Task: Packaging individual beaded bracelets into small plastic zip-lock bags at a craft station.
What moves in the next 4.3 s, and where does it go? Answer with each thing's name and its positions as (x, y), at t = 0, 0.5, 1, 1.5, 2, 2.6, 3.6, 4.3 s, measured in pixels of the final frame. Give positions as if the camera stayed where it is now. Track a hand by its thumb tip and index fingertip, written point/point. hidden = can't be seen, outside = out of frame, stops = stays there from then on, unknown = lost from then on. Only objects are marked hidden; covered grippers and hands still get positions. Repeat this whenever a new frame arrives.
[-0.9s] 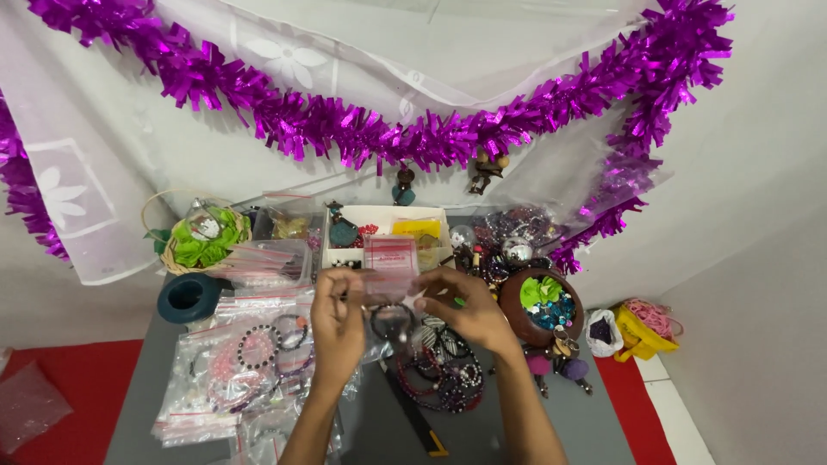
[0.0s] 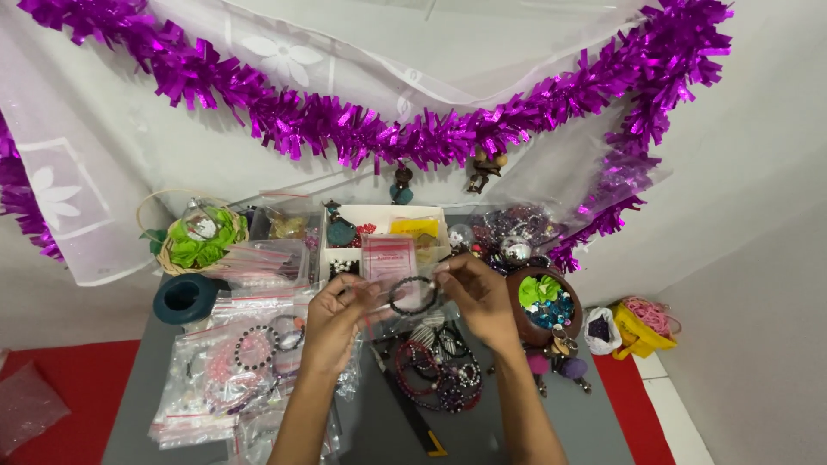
clear zip-lock bag with black beaded bracelet: (410, 296) (408, 305) (402, 319) (392, 298) (410, 311) (404, 304) (383, 275) (398, 311)
left hand: (377, 289)/(370, 285) (380, 288)/(370, 286) (382, 295)/(374, 288) (362, 281)/(354, 275) (400, 321)/(399, 301) (381, 308)/(357, 246) (363, 290)/(372, 269) (394, 321)/(387, 278)
right hand: (439, 280)/(437, 272) (424, 287)/(423, 277) (418, 297)/(412, 280) (416, 296)/(418, 288) (433, 273)/(429, 261) (430, 283)/(429, 276) (415, 300)/(417, 311) (440, 306)/(429, 304)

